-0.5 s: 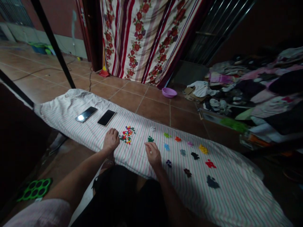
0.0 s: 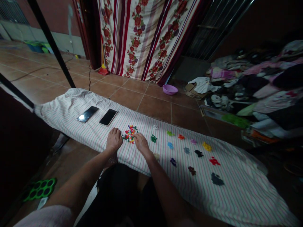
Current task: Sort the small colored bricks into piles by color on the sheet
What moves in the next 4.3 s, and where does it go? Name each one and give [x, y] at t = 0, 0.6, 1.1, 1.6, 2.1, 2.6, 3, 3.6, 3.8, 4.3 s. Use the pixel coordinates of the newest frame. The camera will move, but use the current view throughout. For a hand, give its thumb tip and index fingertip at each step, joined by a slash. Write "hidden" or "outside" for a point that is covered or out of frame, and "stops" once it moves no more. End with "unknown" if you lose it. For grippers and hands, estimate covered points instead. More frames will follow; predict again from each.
small green brick: hidden hidden hidden [137, 137] [153, 138] [156, 140] [155, 138] [156, 139] hidden hidden
right hand: [135, 138]/[131, 137] [135, 138]/[132, 137] [135, 138]/[132, 137] [139, 140]/[137, 138] [154, 141]/[152, 138] [157, 142]/[155, 140] [156, 139]/[154, 137] [158, 140]/[155, 137] [157, 140]/[154, 138] [143, 139]/[139, 138]

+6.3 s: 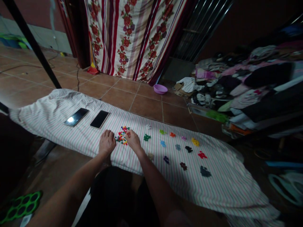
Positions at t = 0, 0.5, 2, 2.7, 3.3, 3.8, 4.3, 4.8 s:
small red brick: [125, 134] [133, 139] [200, 159] hidden hidden hidden hidden hidden
right hand: [127, 135]/[126, 134] [134, 140]/[133, 140] [202, 162]/[197, 159] unknown

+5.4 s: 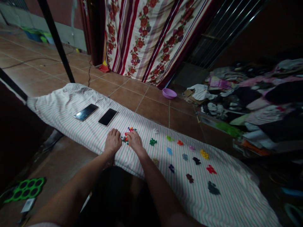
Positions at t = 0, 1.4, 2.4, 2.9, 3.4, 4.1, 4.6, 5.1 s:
small red brick: hidden hidden [140, 138] [160, 146] [187, 158] [214, 172] [214, 173] hidden
right hand: [128, 135]/[126, 135] [126, 135]/[125, 135] [141, 140]/[139, 140] [162, 149]/[157, 146] [189, 162]/[184, 157] [218, 177]/[214, 171] [216, 176]/[212, 170] unknown

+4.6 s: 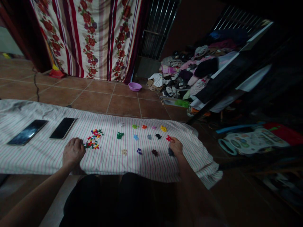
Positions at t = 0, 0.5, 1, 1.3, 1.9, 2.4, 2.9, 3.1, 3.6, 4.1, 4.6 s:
small red brick: hidden hidden hidden hidden hidden hidden [88, 136] [88, 135] [96, 136] [111, 137] [129, 138]

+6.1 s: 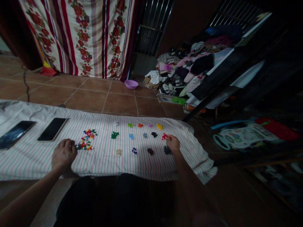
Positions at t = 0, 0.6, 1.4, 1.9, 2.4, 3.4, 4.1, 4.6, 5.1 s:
right hand: [169, 138]/[166, 137] [162, 138]/[163, 133] [163, 138]/[162, 136] [174, 140]/[171, 138] [164, 148]/[163, 149] [167, 149]/[164, 150] [175, 152]/[174, 150] [176, 157]/[177, 153] [170, 158]/[171, 154]

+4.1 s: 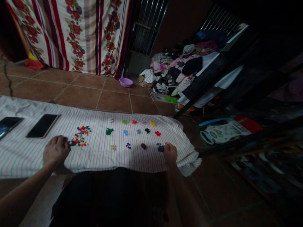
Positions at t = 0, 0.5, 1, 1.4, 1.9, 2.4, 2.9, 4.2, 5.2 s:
right hand: [166, 146]/[165, 144] [167, 150]/[168, 147] [161, 151]/[162, 148] [163, 151]/[164, 149] [135, 141]/[134, 139] [95, 137]/[92, 138] [86, 129]/[83, 129] [86, 128]/[84, 128] [89, 129]/[87, 128]

